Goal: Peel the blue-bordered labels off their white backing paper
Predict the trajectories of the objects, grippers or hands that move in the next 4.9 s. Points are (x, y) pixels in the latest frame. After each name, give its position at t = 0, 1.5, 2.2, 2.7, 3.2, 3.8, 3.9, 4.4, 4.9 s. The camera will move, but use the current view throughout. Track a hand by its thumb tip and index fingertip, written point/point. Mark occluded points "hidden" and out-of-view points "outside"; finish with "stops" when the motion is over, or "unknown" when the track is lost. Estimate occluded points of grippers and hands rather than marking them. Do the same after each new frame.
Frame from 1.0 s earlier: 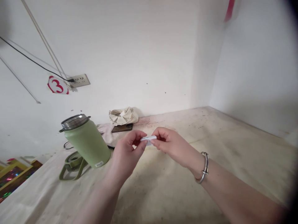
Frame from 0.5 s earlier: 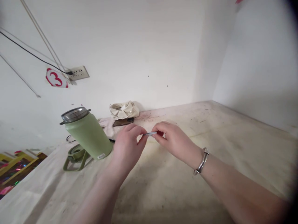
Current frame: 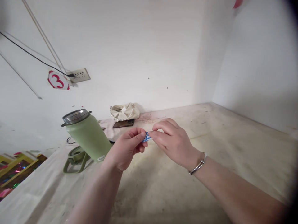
bunch of blue-bordered labels: (147, 137) (144, 133) (144, 135) (148, 134) (154, 136) (154, 139) (153, 141) (153, 135) (154, 132)
left hand: (144, 131)/(146, 136) (141, 128)/(142, 138) (143, 128)/(140, 140) (142, 128)/(145, 138) (148, 132)/(151, 136) (152, 134)/(152, 138) (152, 134)/(152, 141) (152, 133)/(152, 144) (155, 136)/(155, 144)
right hand: (156, 134)/(151, 138) (158, 157)/(156, 172) (158, 133)/(169, 147) (150, 139)/(151, 143) (151, 137)/(150, 146) (151, 135)/(152, 140) (152, 134)/(154, 136) (153, 135)/(154, 138) (153, 133)/(156, 143)

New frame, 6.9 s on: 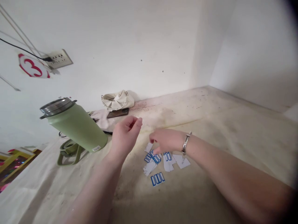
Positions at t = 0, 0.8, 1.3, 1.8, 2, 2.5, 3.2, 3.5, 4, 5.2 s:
bunch of blue-bordered labels: (160, 160) (161, 160) (160, 161) (156, 164) (161, 162) (162, 158) (169, 159) (167, 156) (178, 162) (173, 177)
left hand: (141, 120)/(140, 126) (144, 122)/(143, 130) (144, 123)/(143, 130) (144, 123)/(142, 131) (144, 123)/(142, 130) (143, 122)/(141, 129) (164, 152)/(163, 153) (170, 153)/(164, 137) (184, 168)/(184, 148) (184, 164)/(178, 147)
right hand: (154, 153)/(153, 145) (159, 145)/(157, 138) (154, 152)/(153, 152) (153, 159)/(150, 156) (151, 148)/(150, 150) (154, 136)/(158, 138) (163, 126)/(165, 126) (162, 126)/(165, 126) (168, 122)/(169, 123) (172, 149)/(169, 139)

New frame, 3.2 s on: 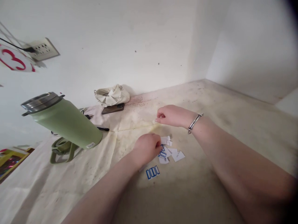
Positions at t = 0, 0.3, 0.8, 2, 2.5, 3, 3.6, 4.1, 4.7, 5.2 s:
bunch of blue-bordered labels: (164, 153) (162, 150) (173, 156) (168, 171) (159, 179) (161, 147) (148, 137) (160, 156) (158, 176) (158, 176)
left hand: (159, 146)/(158, 148) (165, 147)/(159, 132) (178, 161)/(179, 142) (179, 157)/(173, 141) (180, 214)/(177, 175) (159, 167)/(152, 144) (162, 138)/(156, 122) (162, 159)/(155, 142) (158, 215)/(150, 178) (154, 218)/(144, 183)
right hand: (158, 120)/(161, 121) (157, 121)/(161, 121) (163, 117)/(165, 117) (167, 143)/(164, 134) (172, 204)/(164, 166) (172, 162)/(169, 141) (149, 131)/(151, 121) (167, 169)/(165, 147) (179, 207)/(174, 171) (181, 206)/(176, 175)

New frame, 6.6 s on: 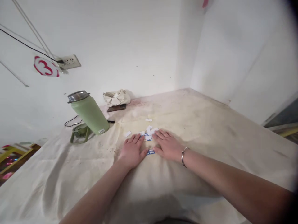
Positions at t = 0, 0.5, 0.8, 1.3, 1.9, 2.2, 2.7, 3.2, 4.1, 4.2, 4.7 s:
blue-bordered label strip with white backing: hidden hidden hidden hidden (158, 137) (161, 137) (161, 131) (152, 144) (145, 138) stops
left hand: (148, 148)/(145, 137) (145, 147)/(146, 140) (146, 150)/(150, 143) (146, 147)/(150, 139) (146, 149)/(145, 136) (145, 149)/(145, 137) (144, 147)/(145, 138) (150, 146)/(151, 142) (142, 139)/(142, 141) stops
right hand: (154, 147)/(153, 135) (161, 138)/(161, 129) (155, 149)/(151, 135) (157, 143)/(153, 135) (161, 141)/(162, 138) (164, 137)/(164, 137) (162, 132)/(166, 139) (156, 145)/(159, 148) (160, 139)/(164, 144) (160, 137)/(165, 143) (160, 138)/(167, 145)

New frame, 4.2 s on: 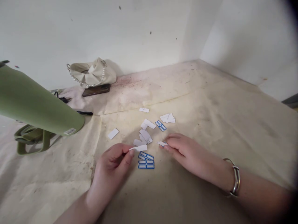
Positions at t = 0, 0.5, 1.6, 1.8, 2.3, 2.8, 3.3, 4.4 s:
blue-bordered label strip with white backing: (139, 147) (140, 150) (147, 159) (150, 166) (154, 170) (151, 169) (153, 173) (154, 168)
blue-bordered label strip with white backing: (163, 144) (163, 149) (162, 153) (159, 167) (157, 175) (153, 173) (154, 179) (155, 173)
left hand: (134, 152)/(135, 155) (135, 154)/(137, 157) (137, 162)/(145, 159) (140, 168)/(151, 164) (150, 181)/(152, 161) (148, 172)/(149, 176) (149, 175)/(144, 177) (150, 169)/(149, 174)
right hand: (165, 146)/(172, 157) (164, 148)/(175, 159) (164, 153)/(168, 157) (162, 169)/(166, 170) (159, 177)/(163, 177) (162, 166)/(159, 170) (159, 190)/(154, 173) (156, 191)/(153, 172)

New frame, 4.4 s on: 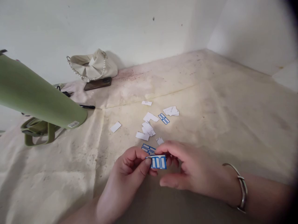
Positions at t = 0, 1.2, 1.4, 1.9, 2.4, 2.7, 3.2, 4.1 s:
blue-bordered label strip with white backing: (156, 159) (146, 146) (146, 147) (151, 159) (155, 171) (155, 172) (155, 170) (156, 165)
blue-bordered label strip with white backing: (159, 162) (147, 149) (147, 149) (152, 160) (157, 173) (156, 173) (156, 171) (156, 166)
blue-bordered label strip with white backing: (160, 141) (163, 147) (164, 145) (164, 157) (157, 171) (154, 168) (154, 169) (155, 165)
left hand: (153, 159)/(152, 164) (140, 149)/(138, 152) (141, 150)/(138, 153) (148, 156)/(145, 160) (155, 165)/(151, 169) (155, 167)/(151, 169) (153, 162)/(152, 167) (153, 162)/(151, 165)
right hand: (159, 180)/(156, 163) (167, 147)/(162, 145) (166, 141)/(166, 144) (173, 159)/(169, 162) (167, 169)/(160, 176) (167, 166)/(159, 171) (167, 170)/(159, 176) (161, 174)/(159, 169)

